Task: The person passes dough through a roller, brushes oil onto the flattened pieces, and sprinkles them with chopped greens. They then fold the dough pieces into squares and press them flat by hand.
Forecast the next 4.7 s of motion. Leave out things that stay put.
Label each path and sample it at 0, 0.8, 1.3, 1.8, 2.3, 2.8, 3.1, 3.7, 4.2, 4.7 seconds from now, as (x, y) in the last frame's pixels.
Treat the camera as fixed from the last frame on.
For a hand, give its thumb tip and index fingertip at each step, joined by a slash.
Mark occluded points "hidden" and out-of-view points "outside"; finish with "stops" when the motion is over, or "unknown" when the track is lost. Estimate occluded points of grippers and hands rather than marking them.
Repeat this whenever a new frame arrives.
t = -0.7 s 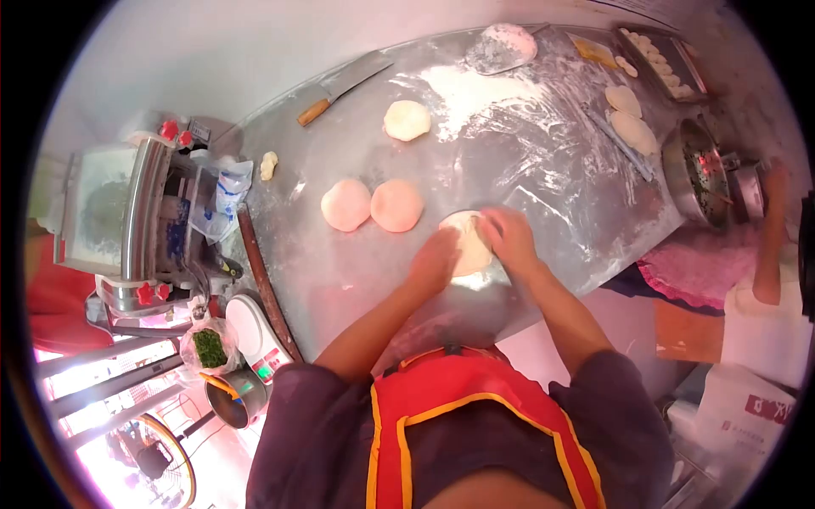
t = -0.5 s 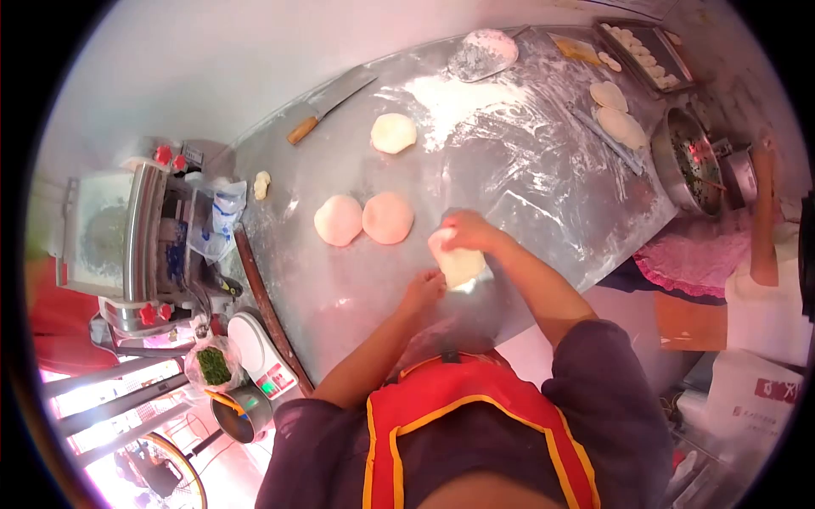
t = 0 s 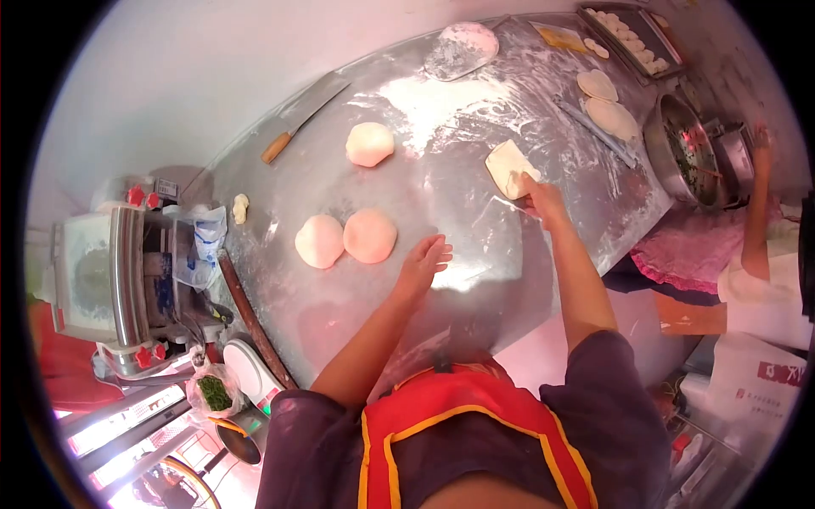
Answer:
folded dough piece: (512, 169) (457, 269) (453, 277) (457, 282) (407, 339) (408, 333) (409, 329) (400, 340) (402, 336) (345, 318)
left hand: (439, 241)/(444, 239) (456, 237)/(449, 226) (446, 303)/(448, 279) (450, 280)/(442, 266) (422, 357)/(405, 339) (420, 334)/(403, 311) (424, 334)/(403, 311) (387, 365)/(391, 357) (397, 360)/(393, 350) (337, 336)/(328, 326)
right hand: (522, 176)/(525, 189) (470, 246)/(470, 236) (458, 305)/(460, 282) (491, 289)/(479, 291) (455, 312)/(445, 314) (431, 312)/(421, 331) (415, 296)/(412, 311) (383, 346)/(370, 332) (381, 346)/(376, 334) (348, 327)/(348, 297)

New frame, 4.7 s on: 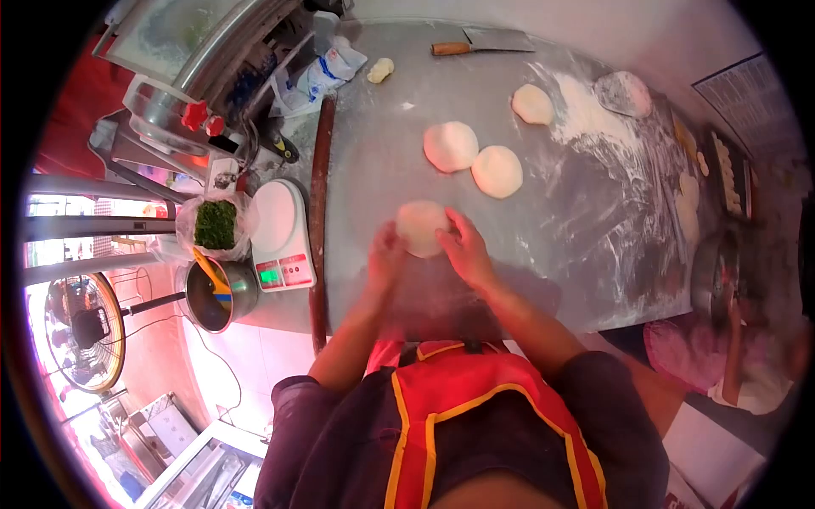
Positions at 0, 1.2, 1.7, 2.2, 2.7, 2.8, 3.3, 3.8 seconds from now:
folded dough piece: (423, 228) (396, 199) stops
pale round dough piece: (532, 104) (510, 156) (517, 207) (490, 215) (497, 218) (504, 211) (517, 203) (511, 214)
left hand: (407, 240)/(398, 226) (418, 204)/(393, 166) (420, 211)/(397, 174) (492, 216)/(471, 195) (508, 221)/(495, 210) (518, 208)/(502, 194) (510, 206)/(496, 184) (508, 223)/(494, 212)
right hand: (443, 234)/(458, 207) (497, 157)/(509, 133) (505, 209)/(525, 187) (592, 130)/(604, 127) (519, 215)/(518, 194) (530, 207)/(528, 190) (533, 207)/(538, 187) (519, 193)/(525, 183)

